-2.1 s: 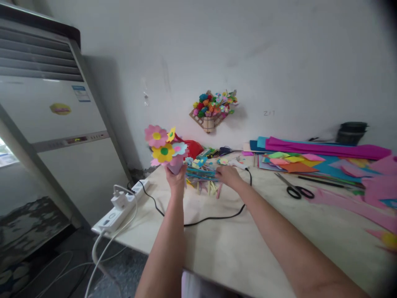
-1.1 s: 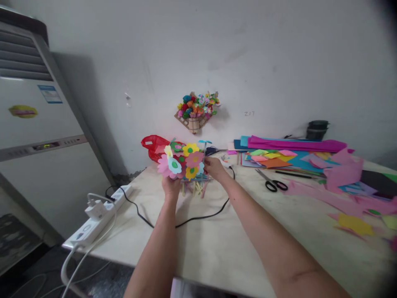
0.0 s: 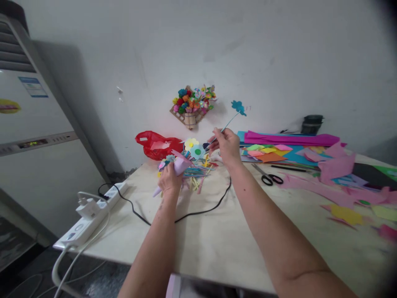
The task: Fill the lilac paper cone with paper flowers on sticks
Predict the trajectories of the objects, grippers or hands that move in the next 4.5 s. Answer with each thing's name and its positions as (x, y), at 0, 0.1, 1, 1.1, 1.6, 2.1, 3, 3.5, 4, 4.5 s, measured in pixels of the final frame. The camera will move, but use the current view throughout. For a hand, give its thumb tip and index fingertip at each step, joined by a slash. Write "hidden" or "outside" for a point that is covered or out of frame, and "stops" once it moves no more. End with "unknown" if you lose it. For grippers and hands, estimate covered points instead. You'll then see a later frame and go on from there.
blue paper flower on a stick: (236, 111) (233, 113) (220, 126) (220, 126) (223, 126) (214, 133) (200, 145) (195, 148) (196, 147) (192, 147)
right hand: (215, 125)/(215, 134) (211, 128)/(212, 136) (201, 137)/(202, 142) (200, 138)/(201, 142) (202, 139)/(207, 149) (198, 146)/(198, 149) (195, 149)/(196, 143) (192, 153)/(194, 146) (191, 154)/(194, 153) (191, 152)/(192, 146)

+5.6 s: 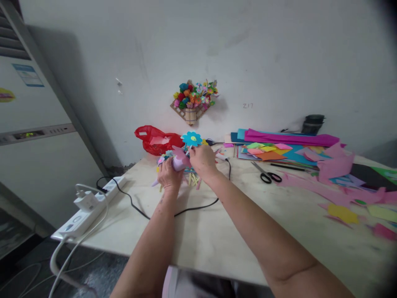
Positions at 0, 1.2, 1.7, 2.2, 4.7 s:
blue paper flower on a stick: (192, 141) (179, 150) (184, 149) (180, 147) (162, 167)
right hand: (190, 148)/(190, 152) (182, 155)/(183, 158) (188, 168)/(198, 171) (193, 152)/(179, 140) (167, 162)/(172, 170)

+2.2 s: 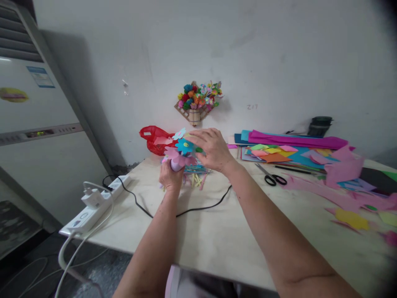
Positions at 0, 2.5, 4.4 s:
lilac paper cone with paper flowers: (177, 160) hidden (167, 157)
blue paper flower on a stick: (185, 147) (167, 167) (175, 156)
right hand: (197, 152)/(184, 140) (172, 162)/(177, 169) (174, 164)/(171, 168)

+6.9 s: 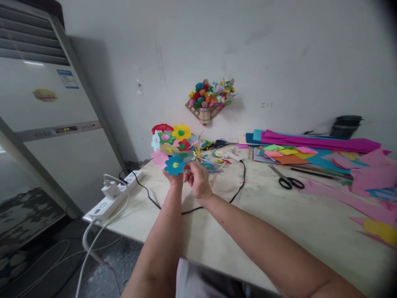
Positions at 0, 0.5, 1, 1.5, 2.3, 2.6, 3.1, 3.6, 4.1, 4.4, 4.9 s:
lilac paper cone with paper flowers: hidden hidden (171, 155) (160, 153) (164, 150) (168, 152) (172, 151) stops
blue paper flower on a stick: hidden hidden (160, 162) (139, 155) (148, 149) (157, 149) (162, 149) (183, 145) (179, 143) (177, 143) (175, 144)
yellow paper flower on a lilac stick: hidden hidden hidden hidden hidden hidden (203, 143) (264, 114) (241, 116) (237, 119) (249, 127)
right hand: (192, 161)/(188, 176) (186, 157)/(189, 156) (200, 156)/(193, 160) (207, 170)/(204, 172) (203, 174)/(201, 174) (207, 177)/(202, 177) (213, 156)/(212, 159) (245, 119)/(236, 132) (227, 127)/(224, 139) (223, 130)/(219, 142) (229, 129)/(220, 139)

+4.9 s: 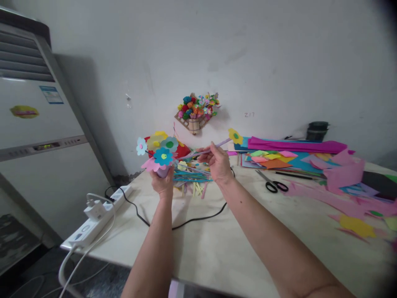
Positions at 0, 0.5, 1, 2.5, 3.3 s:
lilac paper cone with paper flowers: (161, 165) (160, 165) (161, 167) (169, 163) (170, 162)
yellow paper flower on a lilac stick: (230, 139) (236, 138) (231, 144) (224, 145) (205, 126)
left hand: (172, 166)/(158, 167) (170, 166)/(157, 166) (172, 166)/(157, 165) (176, 167)/(166, 163) (178, 167)/(169, 163)
right hand: (212, 141)/(205, 151) (215, 139)/(208, 147) (206, 142)/(202, 149) (194, 143)/(191, 150) (185, 138)/(183, 144)

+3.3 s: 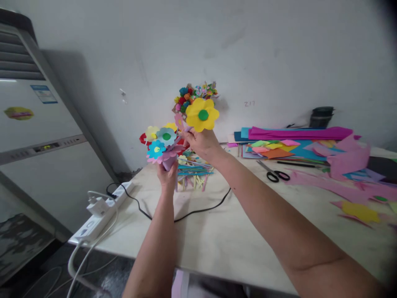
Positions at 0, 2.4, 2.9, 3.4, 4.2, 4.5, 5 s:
lilac paper cone with paper flowers: (168, 156) hidden hidden (172, 158) (184, 161) (189, 162) (188, 167)
blue paper flower on a stick: (156, 150) hidden hidden (164, 160) (191, 162) (202, 162) (202, 167)
yellow paper flower on a lilac stick: (201, 117) (195, 114) (185, 116) (195, 119) (236, 135) (245, 142) (241, 145)
right hand: (180, 131)/(179, 137) (176, 133)/(174, 139) (176, 130)/(172, 134) (175, 136)/(175, 141) (205, 141)/(205, 144) (216, 147)/(214, 150) (213, 151)/(211, 154)

